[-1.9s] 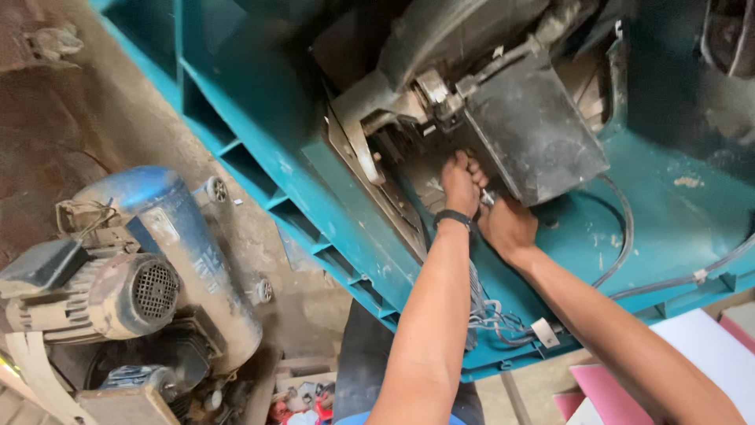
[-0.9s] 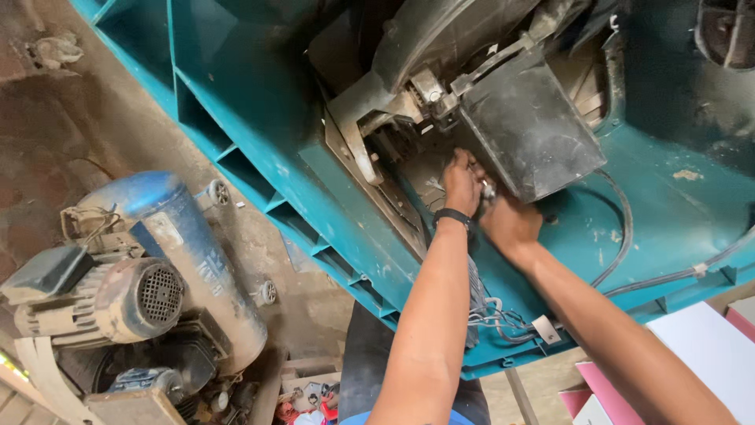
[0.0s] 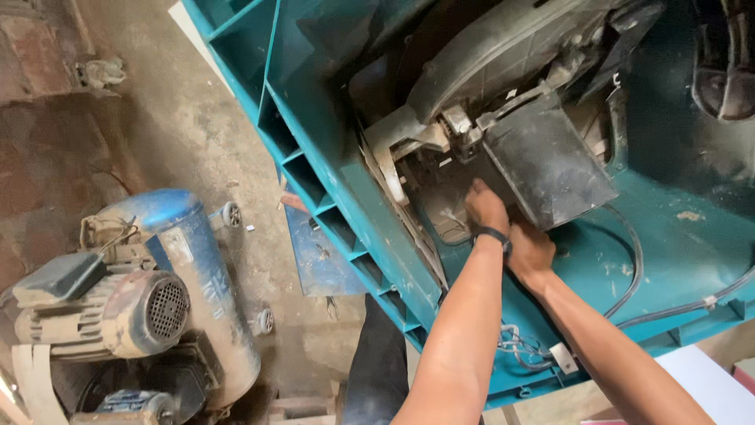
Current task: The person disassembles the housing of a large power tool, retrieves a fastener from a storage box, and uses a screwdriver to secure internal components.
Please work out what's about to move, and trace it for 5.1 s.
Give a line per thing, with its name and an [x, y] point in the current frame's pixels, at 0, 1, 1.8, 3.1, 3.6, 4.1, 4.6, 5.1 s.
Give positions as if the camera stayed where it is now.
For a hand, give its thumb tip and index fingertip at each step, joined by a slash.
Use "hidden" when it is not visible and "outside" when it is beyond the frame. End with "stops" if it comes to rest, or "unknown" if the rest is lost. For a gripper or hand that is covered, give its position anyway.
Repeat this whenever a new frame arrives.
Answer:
purple-handled screwdriver: [510, 220] [509, 219] [510, 217] [501, 218] [503, 219] [510, 224] [490, 215] [503, 221]
left hand: [474, 182]/[483, 185] [476, 181]/[488, 188] [478, 175]/[490, 184] [491, 178]/[498, 189] [484, 186]/[487, 199] [475, 184]/[475, 191] [507, 198]/[504, 207] [489, 207]/[494, 214]
right hand: [506, 237]/[514, 243] [496, 243]/[501, 237] [512, 232]/[514, 242] [501, 235]/[506, 237] [489, 233]/[494, 225] [497, 235]/[506, 241] [490, 234]/[493, 236] [498, 214]/[506, 217]

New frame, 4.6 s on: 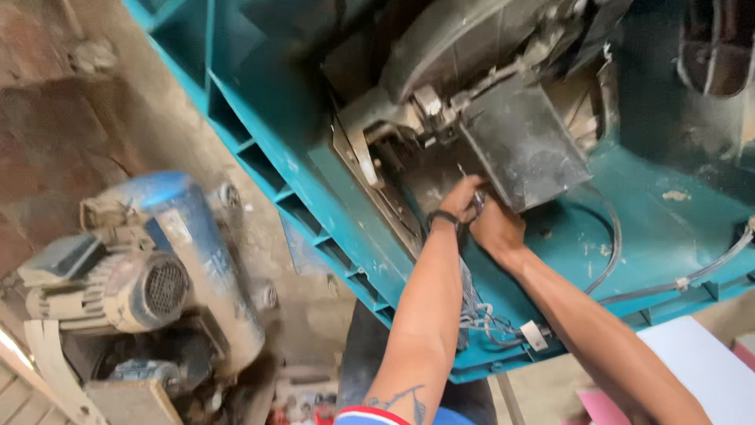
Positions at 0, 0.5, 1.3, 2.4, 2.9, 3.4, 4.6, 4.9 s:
left hand: [495, 181]/[493, 190] [477, 190]/[483, 197] [496, 200]/[497, 205] [496, 187]/[497, 194] [477, 201]/[477, 205] [471, 180]/[475, 187] [457, 151]/[457, 145] [459, 167]/[467, 169]
right hand: [476, 218]/[480, 219] [483, 198]/[494, 200] [473, 224]/[474, 221] [475, 221]/[481, 219] [475, 221]/[476, 223] [480, 229]/[490, 238] [482, 222]/[492, 235] [478, 202]/[499, 204]

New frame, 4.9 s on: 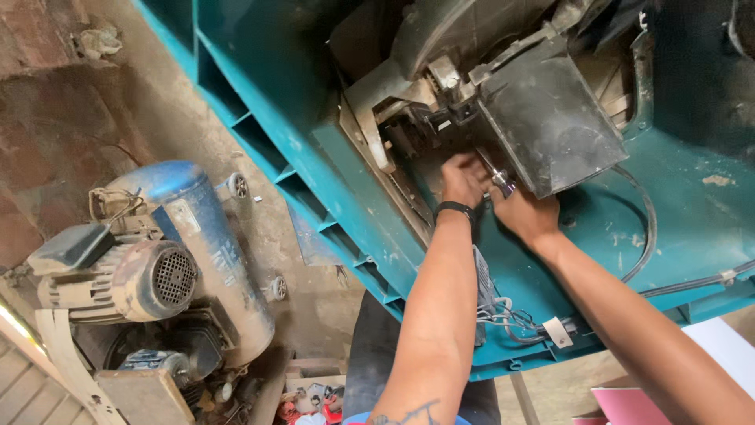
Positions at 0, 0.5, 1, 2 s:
purple-handled screwdriver: [500, 181] [498, 187] [491, 182] [485, 179]
left hand: [469, 151]/[477, 152] [497, 161]/[501, 179] [516, 185]/[513, 188] [492, 185]/[486, 192]
right hand: [489, 187]/[511, 190] [491, 198]/[500, 200] [492, 204]/[500, 202] [473, 198]/[487, 197]

